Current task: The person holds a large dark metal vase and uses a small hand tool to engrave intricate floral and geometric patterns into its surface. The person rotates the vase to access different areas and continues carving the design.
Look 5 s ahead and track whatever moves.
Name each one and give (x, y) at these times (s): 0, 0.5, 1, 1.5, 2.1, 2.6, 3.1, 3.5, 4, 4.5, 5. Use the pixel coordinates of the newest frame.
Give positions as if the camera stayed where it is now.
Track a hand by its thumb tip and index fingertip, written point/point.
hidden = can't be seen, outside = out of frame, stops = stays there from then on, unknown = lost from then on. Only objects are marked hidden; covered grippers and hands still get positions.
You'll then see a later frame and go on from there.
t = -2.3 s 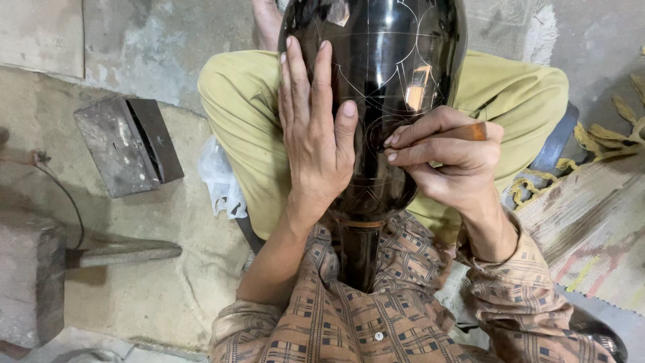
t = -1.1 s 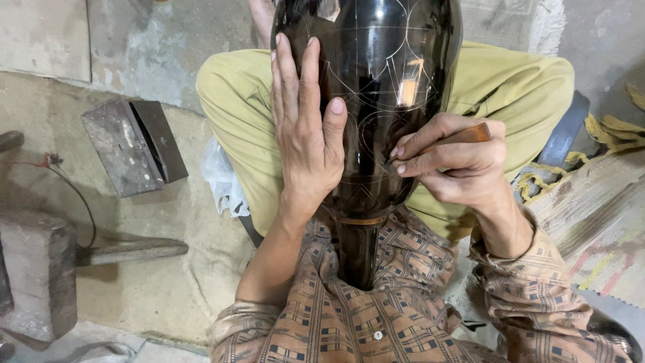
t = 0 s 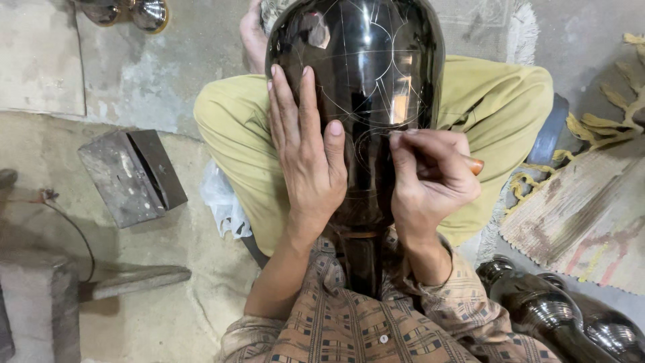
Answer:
wooden-handled engraving tool: (438, 150) (437, 153) (435, 151) (430, 146) (429, 148) (431, 146) (432, 147) (434, 149) (436, 153) (439, 154) (500, 29)
right hand: (395, 137)/(407, 137) (393, 137)/(403, 143) (390, 137)/(400, 142) (384, 144)/(393, 146) (389, 153)/(389, 156) (397, 153)/(393, 157) (401, 159)/(398, 161) (402, 162)/(401, 166) (409, 167)/(405, 173) (412, 172)/(412, 177) (480, 21)/(465, 30)

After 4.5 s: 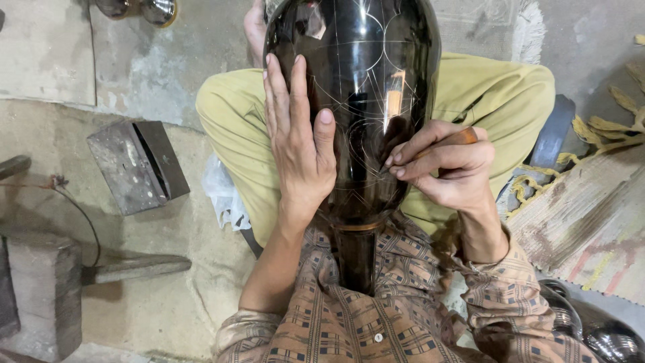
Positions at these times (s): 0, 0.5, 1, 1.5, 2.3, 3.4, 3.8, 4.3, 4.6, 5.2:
large dark engraved metal vase: (355, 105) (364, 102) (365, 104) (372, 99) (363, 92) (358, 89) (360, 90) (372, 93) (383, 92) (385, 90)
wooden-handled engraving tool: (433, 150) (497, 28) (494, 32) (505, 46) (368, 47) (363, 49) (372, 47) (465, 199) (418, 216) (521, 168)
left hand: (323, 109)/(297, 64) (327, 112)/(271, 61) (293, 126)/(269, 73) (309, 100)/(272, 42) (320, 77)/(291, 28) (319, 77)/(292, 27) (320, 79)/(291, 29) (357, 43)/outside (369, 36)/outside (365, 98)/(296, 37)
right hand: (407, 168)/(406, 172) (477, 20)/(463, 29) (448, 36)/(465, 4) (454, 48)/(472, 6) (362, 101)/(342, 92) (369, 88)/(356, 96) (378, 89)/(366, 95) (418, 216)/(438, 191) (374, 257)/(399, 220) (483, 159)/(509, 142)

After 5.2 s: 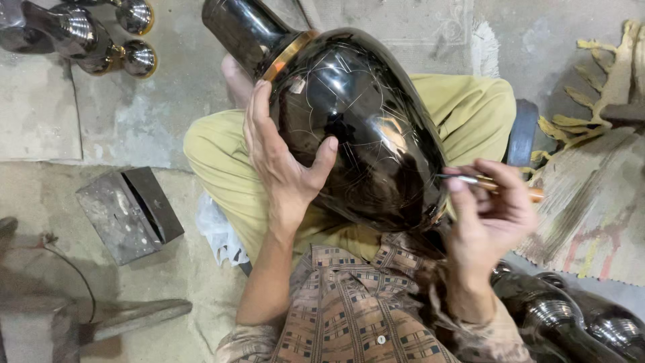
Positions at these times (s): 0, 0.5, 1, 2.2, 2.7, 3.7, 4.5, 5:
large dark engraved metal vase: (353, 126) (359, 120) (357, 117) (355, 118) (355, 118) (352, 121) (349, 123) (329, 126)
wooden-handled engraving tool: (491, 185) (437, 179) (434, 180) (427, 181) (427, 182) (423, 183) (421, 178) (412, 134)
left hand: (334, 136)/(264, 89) (337, 129)/(275, 83) (339, 130)/(278, 85) (339, 129)/(278, 84) (340, 128)/(277, 83) (337, 127)/(277, 83) (335, 123)/(276, 79) (316, 85)/(284, 9)
right hand: (455, 179)/(476, 161) (401, 166)/(415, 161) (399, 164)/(408, 167) (389, 167)/(395, 171) (389, 168)/(395, 173) (384, 173)/(388, 180) (387, 174)/(388, 177) (375, 146)/(380, 135)

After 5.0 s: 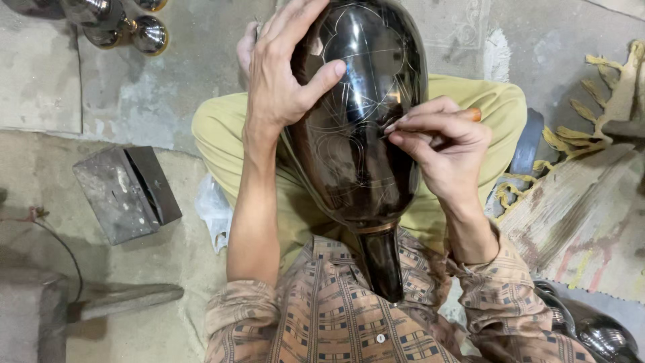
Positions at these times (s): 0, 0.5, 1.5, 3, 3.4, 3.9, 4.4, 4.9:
wooden-handled engraving tool: (434, 125) (423, 97) (423, 98) (431, 137) (430, 149) (428, 156) (425, 164) (425, 169)
left hand: (348, 70)/outside (341, 69)/(331, 16) (341, 66)/(332, 16) (341, 70)/(329, 22) (341, 69)/(329, 21) (339, 68)/(328, 21) stops
right hand: (397, 135)/(404, 124) (389, 119)/(385, 111) (390, 119)/(388, 118) (394, 138)/(399, 140) (394, 146)/(399, 148) (394, 148)/(399, 152) (391, 155)/(396, 162) (390, 158)/(396, 165)

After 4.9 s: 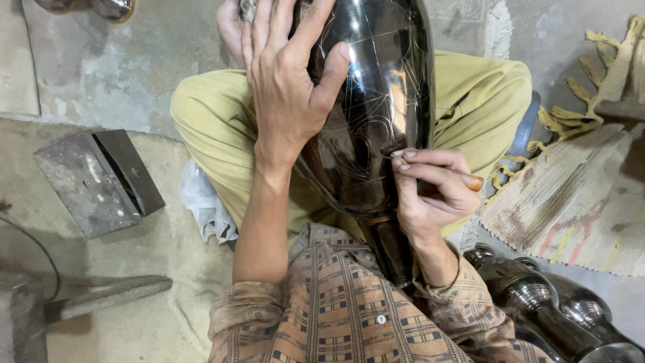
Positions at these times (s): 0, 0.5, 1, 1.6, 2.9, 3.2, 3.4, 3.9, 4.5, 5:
large dark engraved metal vase: (363, 96) (365, 96) (365, 95) (363, 95) (355, 93) stops
wooden-handled engraving tool: (436, 170) (434, 176) (433, 178) (428, 181) (412, 80) (402, 74) (403, 78) (410, 80) (416, 84) (419, 87)
left hand: (346, 49)/outside (346, 45)/outside (345, 42)/outside (345, 42)/outside (340, 37)/outside (339, 33)/outside (344, 35)/outside stops
right hand: (398, 156)/(404, 165) (393, 162)/(400, 171) (389, 164)/(398, 173) (386, 169)/(392, 178) (388, 110)/(377, 114) (376, 105)/(365, 107) (374, 106)/(363, 108) (377, 107)/(368, 109) (381, 107)/(376, 109) (384, 110)/(377, 111)

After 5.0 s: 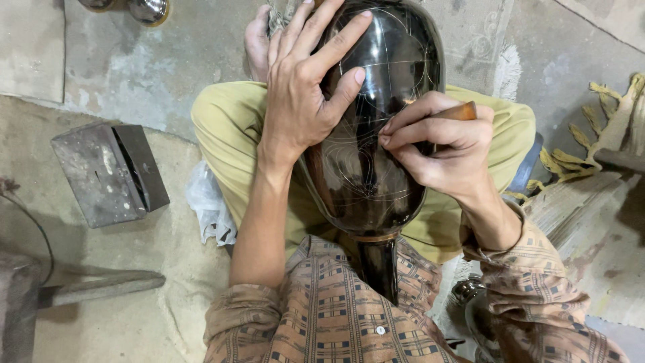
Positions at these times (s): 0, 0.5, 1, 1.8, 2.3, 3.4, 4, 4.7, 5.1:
wooden-handled engraving tool: (430, 122) (435, 129) (439, 138) (440, 155) (442, 162) (439, 180) (438, 181) (430, 195) (428, 197)
right hand: (396, 139)/(390, 140) (395, 141)/(395, 145) (399, 147)/(400, 149) (400, 154)/(404, 156) (398, 154)/(406, 160) (396, 172)/(404, 179) (397, 170)/(405, 178) (391, 186)/(395, 195) (389, 192)/(391, 199)

